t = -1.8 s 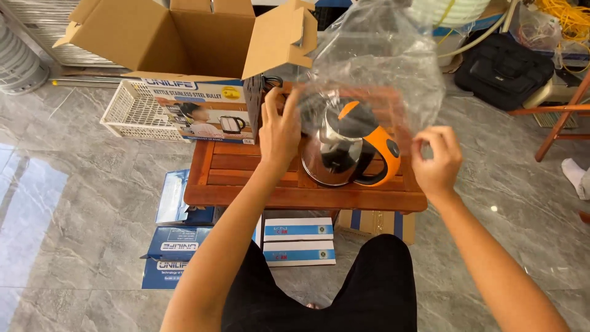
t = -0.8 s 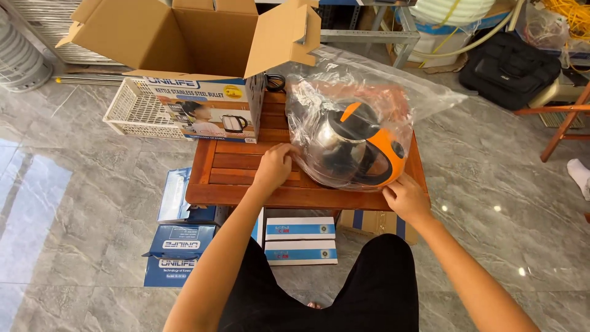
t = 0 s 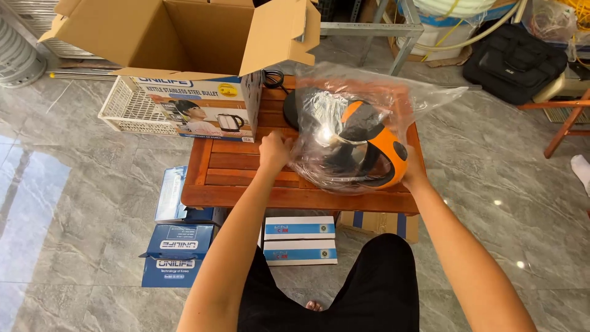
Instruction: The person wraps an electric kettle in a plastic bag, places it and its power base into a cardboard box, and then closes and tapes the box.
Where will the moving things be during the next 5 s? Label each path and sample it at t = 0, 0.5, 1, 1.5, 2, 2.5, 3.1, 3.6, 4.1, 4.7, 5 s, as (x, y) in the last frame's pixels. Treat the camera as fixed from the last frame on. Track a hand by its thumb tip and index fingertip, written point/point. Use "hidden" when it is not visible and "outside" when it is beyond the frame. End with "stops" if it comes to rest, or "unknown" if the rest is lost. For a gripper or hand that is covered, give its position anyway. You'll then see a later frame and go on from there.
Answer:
steel kettle with orange handle: (350, 144) (350, 144) (351, 142) (353, 146) (351, 144) (350, 144) (352, 126) (348, 129) (365, 123) (376, 142) (368, 138)
clear plastic bag: (353, 125) (353, 132) (354, 136) (352, 142) (350, 144) (347, 146) (350, 132) (344, 137) (367, 123) (382, 146) (377, 145)
left hand: (289, 141)/(287, 143) (282, 147)/(278, 142) (323, 194)/(301, 151) (319, 187)/(274, 127) (319, 203)/(298, 151) (336, 201)/(304, 133) (262, 152)/(306, 139) (293, 165)/(304, 149) (314, 178)/(302, 154) (331, 183)/(290, 87) (321, 197)/(289, 91)
right hand: (393, 148)/(387, 153) (433, 158)/(431, 150) (366, 171)/(377, 169) (368, 191)/(408, 146) (375, 186)/(411, 151) (375, 157)/(382, 161) (398, 144)/(404, 155) (393, 147)/(399, 154) (418, 152)/(424, 145) (433, 160)/(435, 152) (430, 162)/(425, 119)

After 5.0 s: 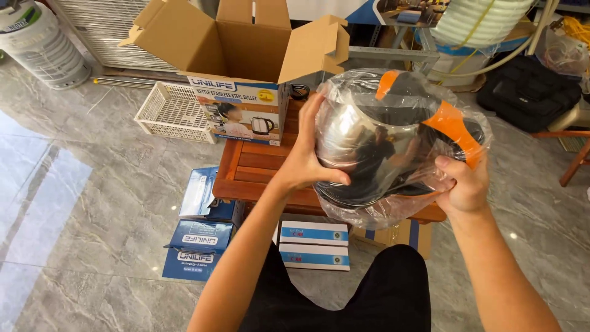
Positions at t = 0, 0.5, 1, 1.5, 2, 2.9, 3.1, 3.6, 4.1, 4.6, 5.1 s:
steel kettle with orange handle: (387, 138) (346, 33) outside (230, 31) (240, 42) (274, 90) (276, 93) (274, 90) (278, 96) (283, 98) (283, 100)
clear plastic bag: (395, 145) (347, 46) (233, 10) (233, 27) (241, 36) (280, 86) (280, 88) (277, 88) (278, 93) (286, 96) (286, 98)
Unilife cardboard kettle box: (242, 78) (242, 78) (242, 78) (242, 78) (247, 85) (283, 114) (285, 110) (287, 111) stops
right hand: (441, 161)/(438, 124) outside/(501, 14) outside (261, 36)/(271, 51) (266, 53)/(285, 57) (299, 119)/(319, 120) (294, 121)/(315, 120) (294, 121)/(314, 113) (297, 119)/(309, 102) (290, 95)/(322, 89) (317, 104)/(317, 100)

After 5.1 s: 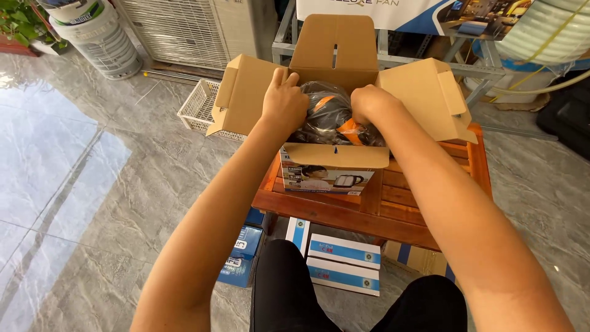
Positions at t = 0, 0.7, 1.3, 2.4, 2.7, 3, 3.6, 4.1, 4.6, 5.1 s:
steel kettle with orange handle: (329, 116) (328, 110) (328, 118) (318, 115) (314, 114) (346, 119) stops
clear plastic bag: (332, 114) (328, 107) (329, 115) (312, 111) (310, 110) (344, 113) stops
black round power base with cord: (397, 152) (397, 152) (397, 152) (397, 152) (397, 152) (397, 152) (398, 153) (414, 157) (418, 159) (417, 153)
left hand: (300, 108)/(297, 107) (304, 116)/(305, 102) (289, 113)/(301, 90) (335, 168)/(297, 153) (332, 172)/(297, 149) (333, 171)/(296, 143) (391, 214)/(392, 209) (405, 173)/(390, 157) (407, 179)/(399, 159) (408, 169)/(402, 151)
right hand: (365, 123)/(364, 119) (343, 148)/(355, 111) (342, 148)/(357, 127) (307, 139)/(319, 95) (301, 138)/(316, 88) (422, 16)/(420, 32) (379, 153)/(387, 135) (402, 174)/(410, 148) (413, 139)/(423, 143) (417, 110)/(426, 113)

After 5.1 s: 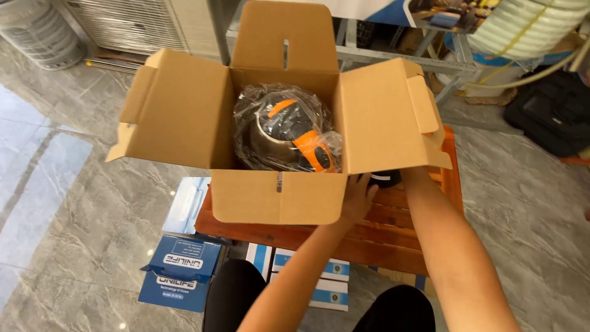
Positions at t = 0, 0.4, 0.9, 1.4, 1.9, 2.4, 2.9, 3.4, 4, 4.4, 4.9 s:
black round power base with cord: (383, 177) (404, 182) (467, 264) (469, 279) (325, 148) (253, 132) (241, 133) (239, 139) (232, 153) (246, 155) (262, 155)
Unilife cardboard kettle box: (282, 138) (282, 138) (282, 138) (282, 138) (282, 138) (282, 138) (286, 154) (276, 174) stops
left hand: (376, 185)/(370, 164) (406, 181)/(366, 150) (447, 214)/(434, 191) outside/(479, 285) (268, 165)/(281, 116) (224, 123)/(212, 73) (193, 134)/(202, 96) (267, 169)/(230, 97) (255, 184)/(222, 115) (260, 176)/(237, 128) (254, 161)/(250, 140)
right hand: (387, 117)/(396, 119) (441, 122)/(445, 125) (479, 195)/(470, 201) (540, 221)/(533, 221) (354, 155)/(376, 8) (245, 115)/(268, 56) (234, 116)/(278, 49) (259, 117)/(260, 99) (256, 153)/(278, 150) (259, 171)/(280, 158) (278, 141)/(270, 138)

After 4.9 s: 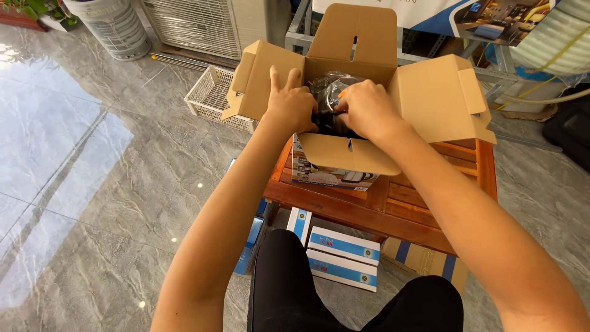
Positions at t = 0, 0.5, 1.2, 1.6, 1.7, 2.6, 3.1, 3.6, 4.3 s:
left hand: (316, 130)/(314, 113) (248, 76)/(219, 58) (321, 156)/(336, 146) (333, 108)/(346, 51) (335, 102)/(354, 67) (245, 80)/(200, 74) (361, 120)/(352, 90) (352, 128)/(349, 89) (349, 125)/(345, 79)
right hand: (340, 113)/(334, 110) (443, 73)/(454, 51) (385, 50)/(406, 22) (384, 98)/(378, 96) (386, 95)/(377, 94) (355, 118)/(361, 93) (356, 119)/(362, 87) (493, 88)/(496, 93) (371, 84)/(381, 83)

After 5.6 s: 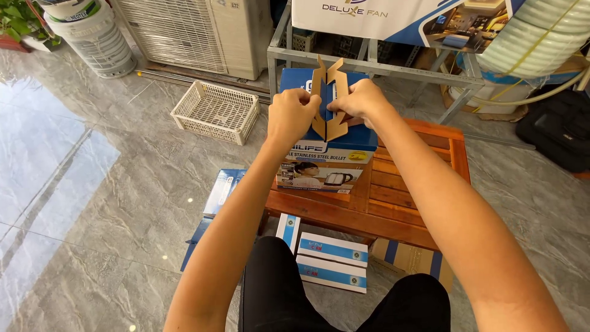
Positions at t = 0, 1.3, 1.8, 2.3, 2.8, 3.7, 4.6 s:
Unilife cardboard kettle box: (325, 131) (325, 132) (326, 131) (325, 130) (282, 98) (122, 227) (149, 257)
left hand: (314, 101)/(316, 103) (340, 145)/(321, 104) (323, 120)/(315, 108) (300, 119)/(287, 119) (240, 91)/(236, 87) (76, 238)/(77, 230) (112, 264)/(110, 259)
right hand: (330, 108)/(334, 105) (329, 81)/(337, 107) (361, 104)/(363, 83) (348, 122)/(359, 120) (304, 112)/(319, 101) (139, 265)/(156, 241) (160, 301)/(178, 270)

